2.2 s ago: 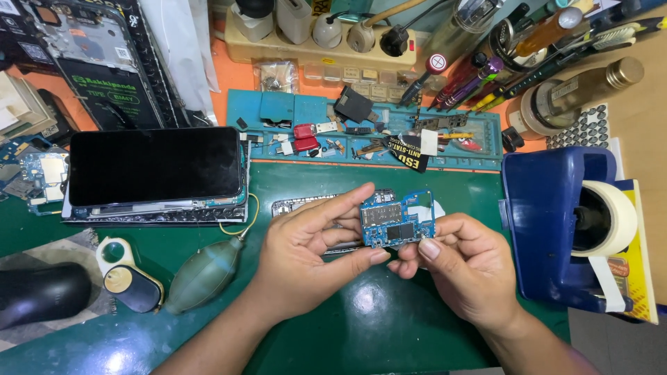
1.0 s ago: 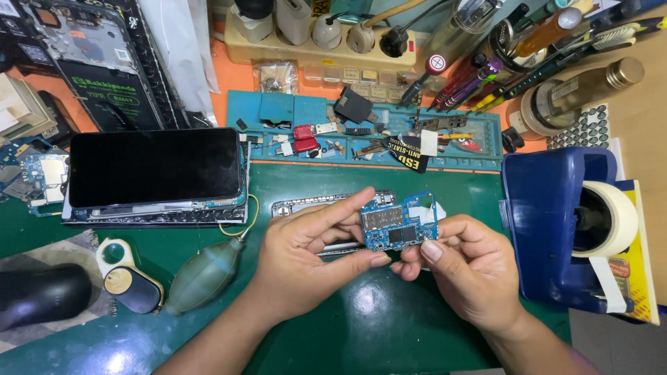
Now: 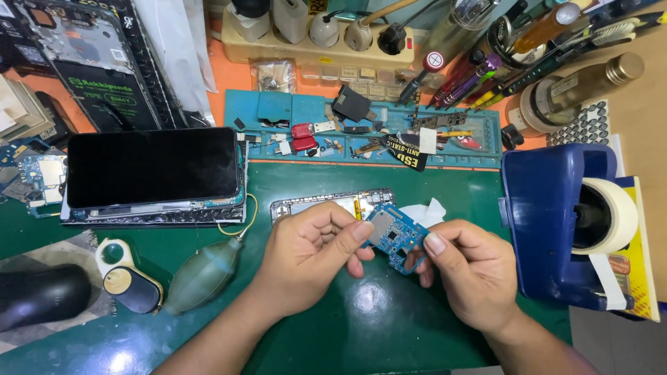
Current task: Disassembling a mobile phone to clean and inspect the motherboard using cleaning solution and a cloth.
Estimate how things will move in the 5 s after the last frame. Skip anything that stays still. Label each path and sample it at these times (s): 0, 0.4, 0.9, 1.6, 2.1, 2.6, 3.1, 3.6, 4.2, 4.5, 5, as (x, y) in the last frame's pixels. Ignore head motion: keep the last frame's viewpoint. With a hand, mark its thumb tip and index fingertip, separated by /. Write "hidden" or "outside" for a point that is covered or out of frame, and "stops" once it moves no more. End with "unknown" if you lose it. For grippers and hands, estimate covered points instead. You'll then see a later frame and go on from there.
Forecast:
blue phone motherboard: (396, 235) (395, 237) (372, 229) (390, 243) (390, 244) (377, 256) (384, 242) (385, 243) (384, 244) (385, 245) (315, 322)
left hand: (366, 230)/(361, 244) (366, 230)/(357, 250) (369, 246)/(368, 210) (373, 244)/(379, 213) (376, 248)/(379, 216) (360, 226)/(367, 198) (347, 219)/(378, 209) (348, 220)/(379, 207) (349, 223)/(375, 205) (387, 299)/(388, 218) (324, 345)/(319, 303)
right hand: (432, 240)/(421, 256) (429, 240)/(418, 258) (407, 260)/(403, 237) (395, 275)/(418, 210) (392, 276)/(418, 212) (379, 287)/(403, 220) (386, 274)/(415, 211) (388, 277)/(415, 213) (384, 278)/(414, 215) (396, 274)/(420, 215) (447, 227)/(440, 221)

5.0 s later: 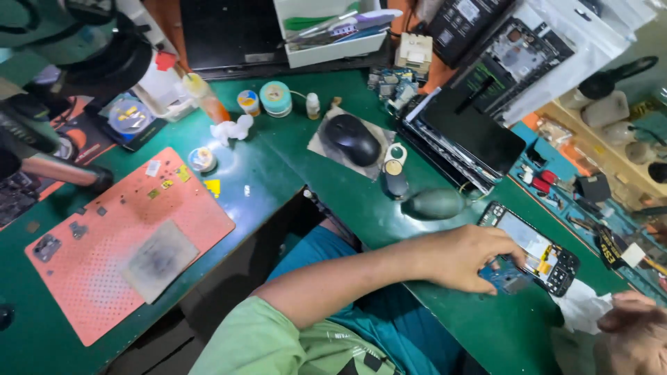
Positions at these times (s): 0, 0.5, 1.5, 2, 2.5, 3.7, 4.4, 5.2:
blue phone motherboard: (504, 274) (464, 274) (473, 273) (459, 269) (473, 269) stops
small clear needle-tip bottle: hidden hidden hidden hidden (519, 322) (505, 307) (511, 286) (515, 285)
left hand: (494, 292)/(523, 264) (456, 284)/(468, 255) (473, 282)/(478, 252) (455, 281)/(467, 255) (465, 289)/(480, 259) (464, 279)/(482, 250) (461, 279)/(473, 256) (461, 279)/(473, 257)
right hand: (607, 308)/(607, 299) (343, 94)/(343, 84) (181, 110)/(182, 125) (163, 176)/(157, 163) (529, 322)/(517, 308) (493, 305)/(511, 301) (502, 286)/(515, 279) (506, 286)/(517, 280)

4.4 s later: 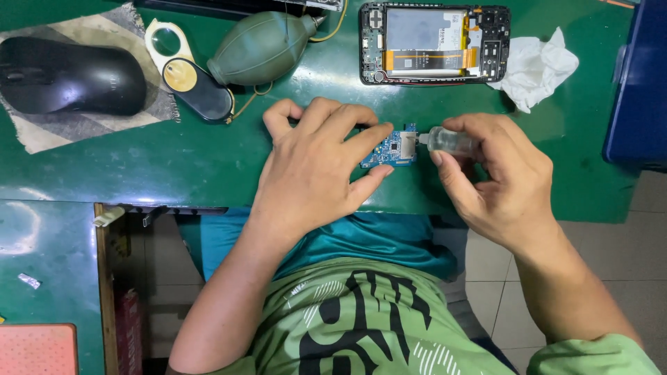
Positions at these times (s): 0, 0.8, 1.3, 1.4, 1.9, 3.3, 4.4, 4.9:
blue phone motherboard: (391, 147) (392, 147) (391, 147) (391, 147) (391, 147) (406, 151) (401, 148) (401, 148)
small clear needle-tip bottle: (450, 142) (455, 138) (453, 139) (453, 139) (449, 137) (485, 150) (471, 143) (471, 145)
left hand: (387, 171)/(385, 133) (388, 171)/(386, 133) (387, 172)/(385, 134) (387, 171)/(385, 133) (388, 171)/(385, 136) (390, 156)/(400, 150) stops
right hand: (439, 149)/(451, 129) (444, 146)/(454, 128) (441, 145)/(450, 129) (440, 145)/(450, 130) (438, 144)/(447, 126) (469, 160)/(487, 136) (457, 153)/(473, 130) (457, 153)/(471, 131)

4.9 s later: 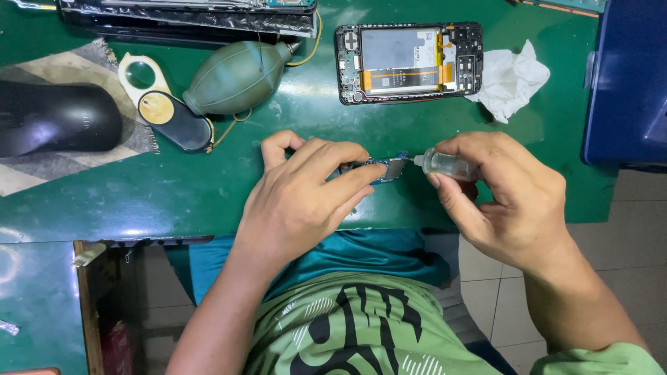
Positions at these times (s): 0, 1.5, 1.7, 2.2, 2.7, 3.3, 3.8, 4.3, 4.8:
blue phone motherboard: (380, 170) (376, 164) (376, 164) (377, 165) (379, 165) (386, 171) (392, 185) (393, 206) (394, 225)
crumpled white tissue: (511, 81) (511, 81) (511, 81) (511, 81) (511, 81) (511, 81) (493, 120) (437, 197) (407, 231)
small clear needle-tip bottle: (448, 165) (436, 184) (436, 185) (437, 188) (510, 189) (622, 141) stops
left hand: (371, 180)/(376, 171) (374, 179)/(368, 155) (374, 180)/(367, 155) (374, 182)/(367, 154) (376, 184)/(369, 148) (383, 187)/(377, 149) (390, 198)/(379, 154) (421, 237)/(448, 219) (394, 239)/(394, 231)
right hand: (435, 172)/(447, 151) (425, 189)/(439, 177) (424, 189)/(438, 179) (426, 191)/(442, 181) (493, 191)/(538, 169) (583, 138)/(630, 119) (515, 139)/(514, 135) (427, 208)/(441, 176) (438, 252)/(420, 226)

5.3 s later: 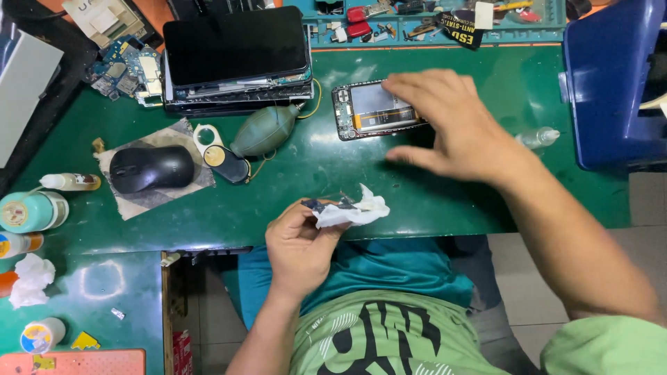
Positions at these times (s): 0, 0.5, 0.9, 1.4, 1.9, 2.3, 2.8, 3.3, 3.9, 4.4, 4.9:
blue phone motherboard: (329, 205) (337, 196) (338, 200) (335, 194) (395, 115) (370, 148) (356, 151) (367, 168) (382, 141) (382, 178) (350, 168)
crumpled white tissue: (353, 210) (356, 202) (356, 207) (355, 206) (410, 140) (388, 166) (374, 174) (385, 172) (399, 152) (408, 179) (427, 128)
opened phone body with exposed battery: (388, 107) (390, 106) (393, 89) (395, 93) (400, 94) (404, 78) stops
left hand: (348, 217)/(341, 210) (349, 210)/(341, 204) (348, 213)/(343, 205) (347, 214)/(340, 212) (402, 151)/(403, 132) (381, 173)/(378, 164) (370, 182)/(361, 180) (371, 186)/(369, 172) (382, 165)/(375, 163) (399, 223)/(381, 152) (361, 205)/(300, 135)
right hand: (390, 166)/(383, 95) (419, 134)/(382, 73) (420, 118)/(387, 53) (427, 119)/(393, 51) (422, 120)/(398, 52) (431, 105)/(426, 42) (524, 113)/(570, 78) (420, 189)/(428, 141) (395, 162)/(405, 158) (413, 185)/(388, 162) (435, 141)/(433, 116)

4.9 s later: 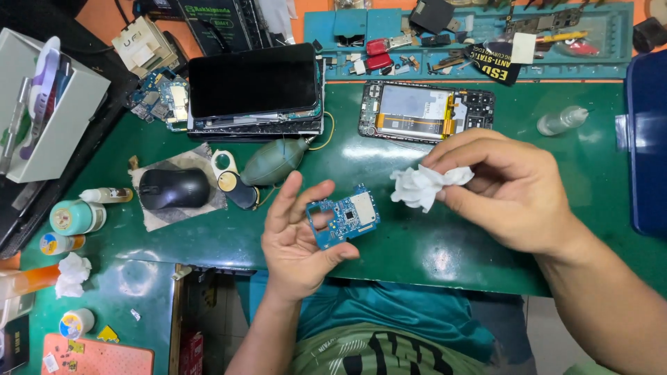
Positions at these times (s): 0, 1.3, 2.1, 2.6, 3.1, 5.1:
blue phone motherboard: (343, 217) (358, 224) (369, 229) (369, 230) (376, 235) (393, 190)
crumpled white tissue: (426, 185) (413, 172) (401, 197) (433, 170) (400, 215) (417, 257)
left hand: (351, 256)/(296, 179) (367, 256)/(291, 184) (382, 259)/(301, 186) (374, 262)/(296, 182) (384, 261)/(318, 185) outside
right hand: (433, 201)/(431, 175) (424, 193)/(426, 168) (423, 206)/(413, 196) (448, 171)/(444, 164) (403, 222)/(401, 212) (401, 189)/(393, 165)

